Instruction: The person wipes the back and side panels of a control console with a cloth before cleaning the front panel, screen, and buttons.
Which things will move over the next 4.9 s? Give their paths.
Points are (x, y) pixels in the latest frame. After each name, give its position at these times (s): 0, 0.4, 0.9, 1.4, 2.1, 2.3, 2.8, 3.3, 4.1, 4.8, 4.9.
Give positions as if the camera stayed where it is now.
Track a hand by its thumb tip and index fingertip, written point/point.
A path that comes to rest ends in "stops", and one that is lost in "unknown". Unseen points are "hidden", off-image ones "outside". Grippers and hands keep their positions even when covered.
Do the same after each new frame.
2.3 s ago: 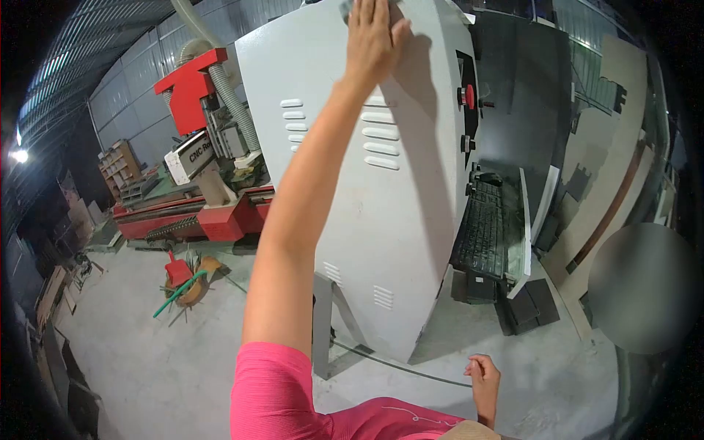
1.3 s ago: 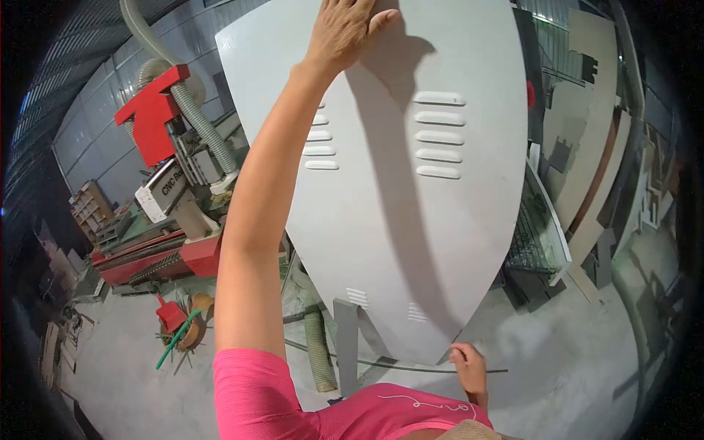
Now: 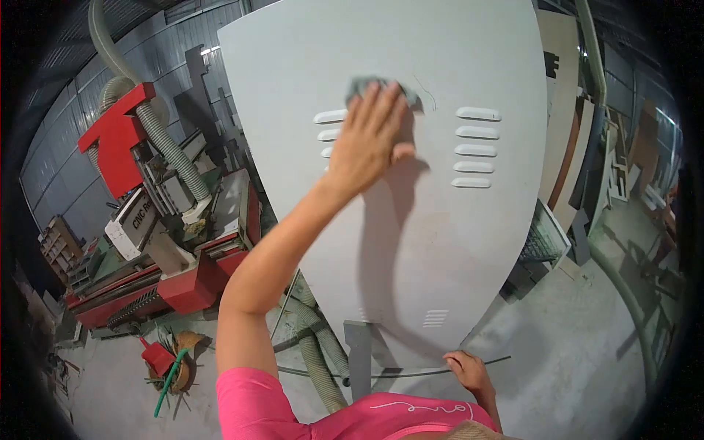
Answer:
grey-blue cleaning cloth: (382, 92) (347, 77) (301, 61) (274, 61) (233, 59) (240, 118) (243, 70) (251, 196) (295, 187) (344, 120) (362, 176)
left hand: (413, 151)/(401, 98) (337, 19)/outside (342, 111)/(324, 61) (321, 94)/(293, 54) (264, 77)/(246, 50) (252, 132)/(225, 109) (266, 212)/(253, 203) (272, 256)/(295, 246) (307, 216)/(275, 207) stops
right hand: (451, 361)/(449, 357) (451, 367)/(449, 362) (441, 367)/(438, 362) (440, 370)/(436, 367) (279, 53)/(247, 28) (263, 116)/(227, 100) (261, 73)/(239, 58) (272, 205)/(250, 190) (326, 189)/(293, 179) (372, 130)/(341, 108) (387, 182)/(358, 165)

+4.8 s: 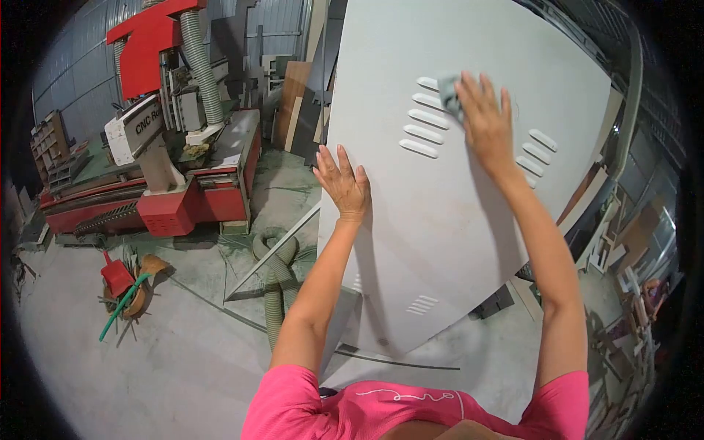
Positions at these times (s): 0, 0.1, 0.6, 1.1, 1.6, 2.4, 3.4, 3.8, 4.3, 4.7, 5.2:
grey-blue cleaning cloth: (452, 95) (441, 147) (510, 102) (518, 124) (486, 190) (519, 213) (526, 253) (509, 265) (531, 201) (480, 237) (438, 248)
right hand: (469, 113)/(458, 84) (458, 162)/(444, 137) (516, 118)/(518, 87) (527, 142)/(518, 113) (504, 197)/(500, 190) (529, 222)/(532, 209) (524, 262)/(530, 253) (509, 273)/(515, 263) (529, 210)/(537, 201) (483, 251)/(484, 239) (447, 258)/(441, 253)

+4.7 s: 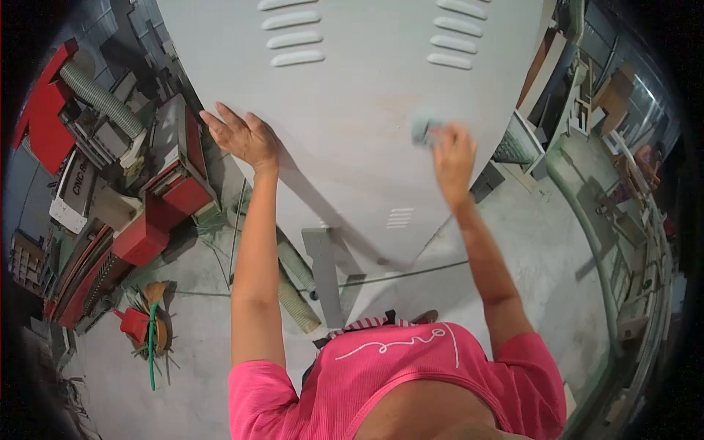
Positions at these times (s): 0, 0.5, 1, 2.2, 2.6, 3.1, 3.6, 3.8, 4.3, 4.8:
grey-blue cleaning cloth: (427, 131) (381, 159) (356, 159) (292, 177) (233, 86) (220, 152) (254, 199) (183, 118) hidden outside
left hand: (249, 114)/(217, 104) (248, 116)/(217, 106) (248, 117)/(215, 107) (225, 150)/(201, 141) (239, 192)/(238, 181) (251, 208)/(249, 200) (258, 210)/(247, 203) (275, 184)/(242, 176) (285, 131)/(251, 117) (284, 130)/(253, 114)
right hand: (437, 145)/(433, 132) (396, 167)/(387, 164) (377, 162)/(364, 160) (310, 171)/(293, 171) (253, 88)/(232, 86) (238, 143)/(222, 146) (268, 198)/(258, 197) (205, 112)/(190, 115) unknown

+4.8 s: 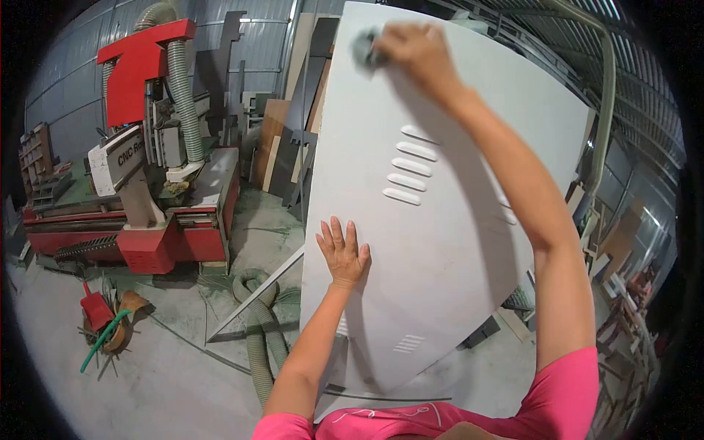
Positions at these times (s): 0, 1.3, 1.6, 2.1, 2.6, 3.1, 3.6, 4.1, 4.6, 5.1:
grey-blue cleaning cloth: (368, 49) (472, 42) (448, 126) (495, 59) (515, 97) (513, 155) (543, 117) (568, 112) (538, 223) (553, 196)
right hand: (396, 51)/(383, 43) (488, 60)/(480, 44) (472, 135)/(460, 122) (511, 75)/(502, 55) (532, 110)/(523, 94) (524, 163)/(521, 149) (551, 133)/(551, 114) (572, 131)/(570, 110) (538, 243)/(542, 228) (550, 210)/(558, 194)

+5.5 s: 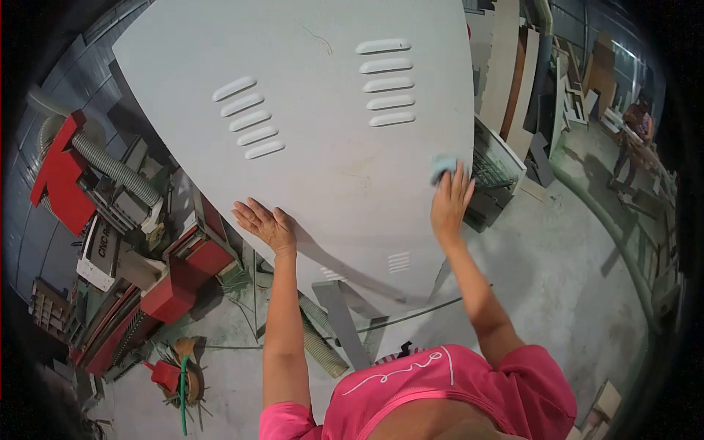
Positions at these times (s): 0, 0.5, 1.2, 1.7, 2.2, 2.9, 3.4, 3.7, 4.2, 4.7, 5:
grey-blue cleaning cloth: (443, 169) (401, 69) (375, 105) (336, 141) (302, 31) (244, 64) (281, 156) (222, 96) (214, 156) (225, 212) (168, 138)
right hand: (441, 186)/(444, 171) (397, 93)/(408, 65) (370, 124)/(368, 103) (335, 157)/(332, 130) (307, 47)/(298, 14) (253, 81)/(235, 50) (291, 169)/(269, 147) (236, 110)/(209, 88) (233, 154)/(199, 150) (238, 205)/(211, 203) (184, 143)/(152, 140)

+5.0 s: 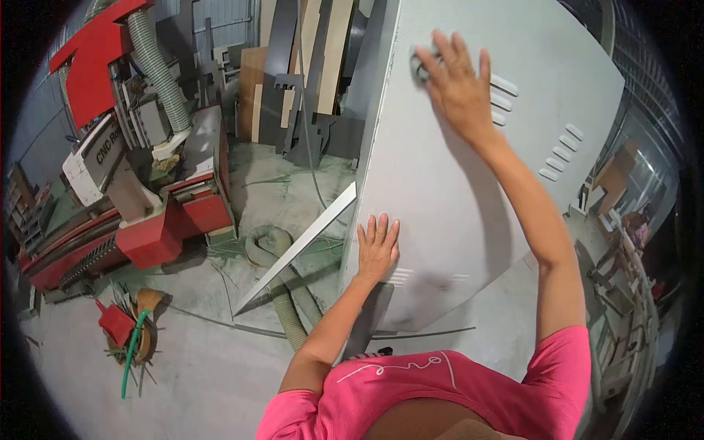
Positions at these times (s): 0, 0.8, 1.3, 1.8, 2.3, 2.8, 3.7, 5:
grey-blue cleaning cloth: (425, 65) (380, 81) (382, 169) (388, 229) (413, 212) (469, 156) (468, 234) (485, 227)
left hand: (395, 242)/(397, 221) (377, 233)/(378, 227) (370, 197)/(369, 188) (420, 108)/(436, 80) (430, 112)/(438, 81) (431, 119)/(439, 88) (437, 131)/(453, 105) (492, 197)/(505, 178)
right hand: (426, 83)/(413, 51) (388, 96)/(365, 72) (395, 178)/(393, 172) (399, 236)/(391, 232) (422, 228)/(422, 218) (469, 177)/(475, 167) (446, 242)/(468, 234) (475, 235)/(484, 231)

